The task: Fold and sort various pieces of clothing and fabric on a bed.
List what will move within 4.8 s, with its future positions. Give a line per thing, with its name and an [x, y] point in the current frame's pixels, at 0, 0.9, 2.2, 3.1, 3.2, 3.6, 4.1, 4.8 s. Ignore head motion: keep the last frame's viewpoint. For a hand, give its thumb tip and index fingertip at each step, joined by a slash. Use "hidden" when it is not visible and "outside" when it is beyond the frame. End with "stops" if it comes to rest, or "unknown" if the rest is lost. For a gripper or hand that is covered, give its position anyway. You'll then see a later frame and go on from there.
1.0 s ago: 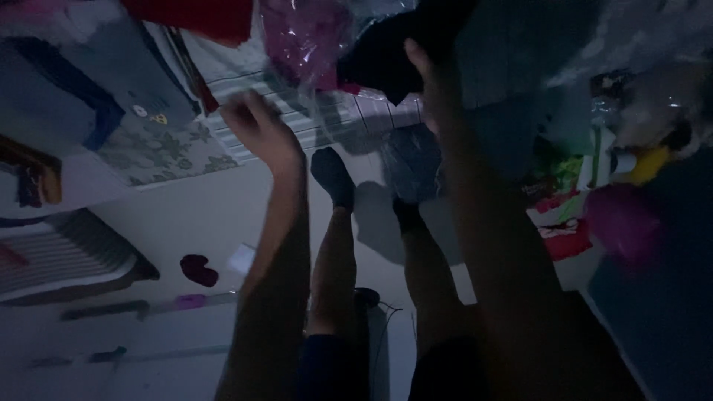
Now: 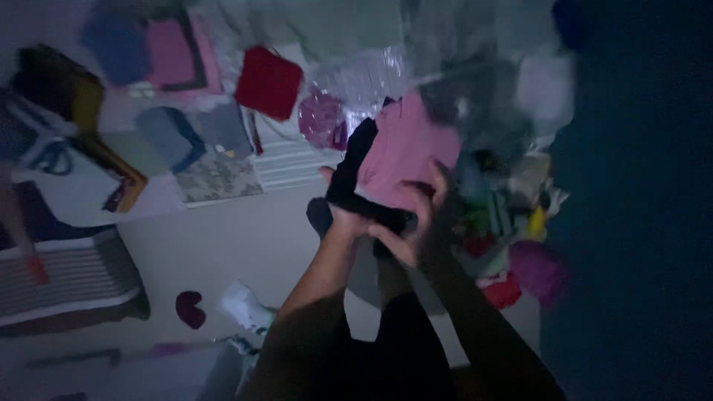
pink folded cloth: [407, 150] outside outside [197, 60] [197, 46] outside stops
light grey folded cloth: hidden [6, 386] outside [109, 160] [114, 140] [111, 109] [124, 94] outside
black folded garment: [351, 178] outside outside [72, 157] [74, 139] [111, 132] [89, 120] [56, 121]
stack of dark folded clothes: [368, 195] outside outside [126, 129] [130, 107] [96, 92] [119, 108] [93, 87]
left hand: [315, 169]/[365, 142] outside/[31, 376] outside [77, 178]/[100, 161] [88, 165]/[108, 155] [117, 148]/[135, 142] [110, 141]/[115, 131] [53, 137]/[76, 131]
right hand: [377, 217]/[408, 178] outside outside [232, 89]/[232, 75] [229, 103]/[233, 89] [90, 138]/[77, 97] [139, 127]/[136, 107] [105, 86]/[98, 85]

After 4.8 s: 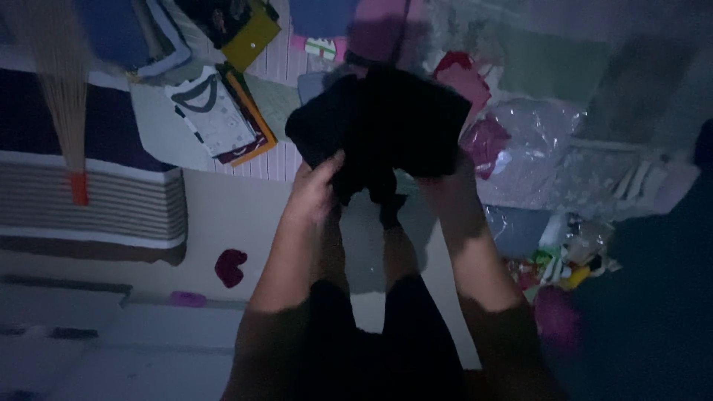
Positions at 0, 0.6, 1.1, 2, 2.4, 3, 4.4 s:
light grey folded cloth: [415, 132] [448, 164] [331, 382] hidden hidden hidden outside
black folded garment: [332, 131] [253, 225] outside outside outside outside [308, 397]
stack of dark folded clothes: [418, 123] [398, 233] [292, 388] outside outside outside [348, 355]
left hand: [342, 158]/[332, 141] [243, 248]/[289, 208] outside outside outside outside outside/[348, 370]
right hand: [442, 131]/[425, 122] [418, 271]/[400, 196] outside/[306, 356] outside outside [444, 388]/[378, 368] outside

